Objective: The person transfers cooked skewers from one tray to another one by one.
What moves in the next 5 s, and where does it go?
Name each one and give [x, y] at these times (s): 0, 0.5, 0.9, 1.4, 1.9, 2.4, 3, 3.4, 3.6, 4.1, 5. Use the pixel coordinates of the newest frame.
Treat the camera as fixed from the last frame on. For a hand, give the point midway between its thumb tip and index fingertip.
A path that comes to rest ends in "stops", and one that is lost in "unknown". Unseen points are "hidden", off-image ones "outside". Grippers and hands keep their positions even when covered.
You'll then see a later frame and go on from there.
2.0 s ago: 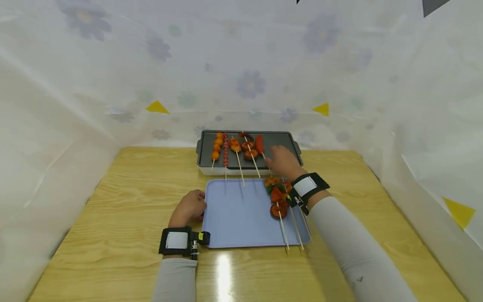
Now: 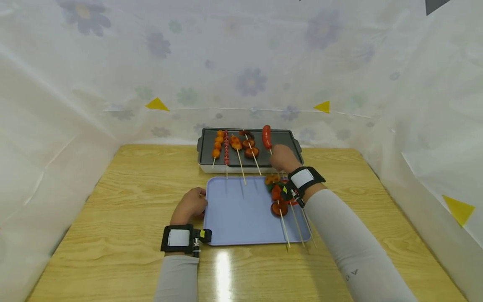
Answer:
red sausage skewer: [267, 140] [268, 143] [273, 149] [272, 168] [270, 175] [266, 184] [263, 193] stops
right hand: [276, 161] [276, 162] [279, 171] [281, 191] [280, 198] [276, 207] [274, 212] [275, 212] [274, 213] [260, 202] [280, 185]

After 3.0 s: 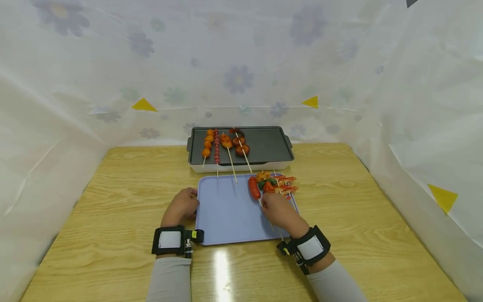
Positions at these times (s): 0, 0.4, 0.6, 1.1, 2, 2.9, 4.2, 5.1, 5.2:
right hand: [266, 208] [266, 209] [266, 209] [251, 199] [270, 182] [300, 197] [296, 201] stops

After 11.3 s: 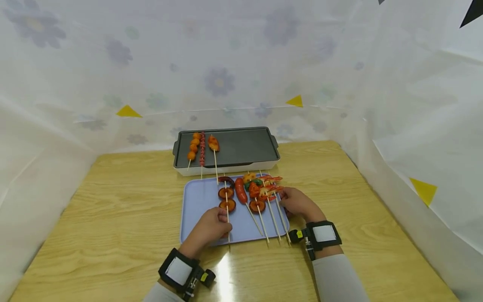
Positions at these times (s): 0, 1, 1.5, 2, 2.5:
left hand: [231, 222] [224, 211] [220, 192] [223, 169] [223, 161]

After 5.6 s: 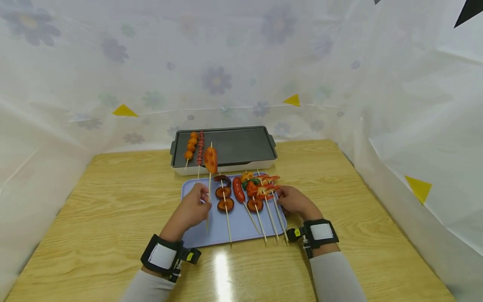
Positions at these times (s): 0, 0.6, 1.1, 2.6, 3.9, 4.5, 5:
orange chicken wing skewer: [211, 164] [207, 189] [209, 193] stops
left hand: [211, 198] [207, 219] [208, 221] unknown

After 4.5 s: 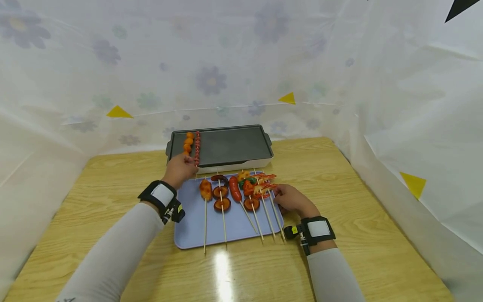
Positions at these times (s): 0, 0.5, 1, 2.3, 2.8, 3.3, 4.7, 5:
skewer of small red meat pieces: [197, 151] [198, 152] [196, 151] [191, 145] [183, 147] [186, 164] [193, 206] [196, 207]
left hand: [197, 166] [198, 175] [199, 175] [193, 177] [188, 182] [187, 199] [190, 238] [192, 238]

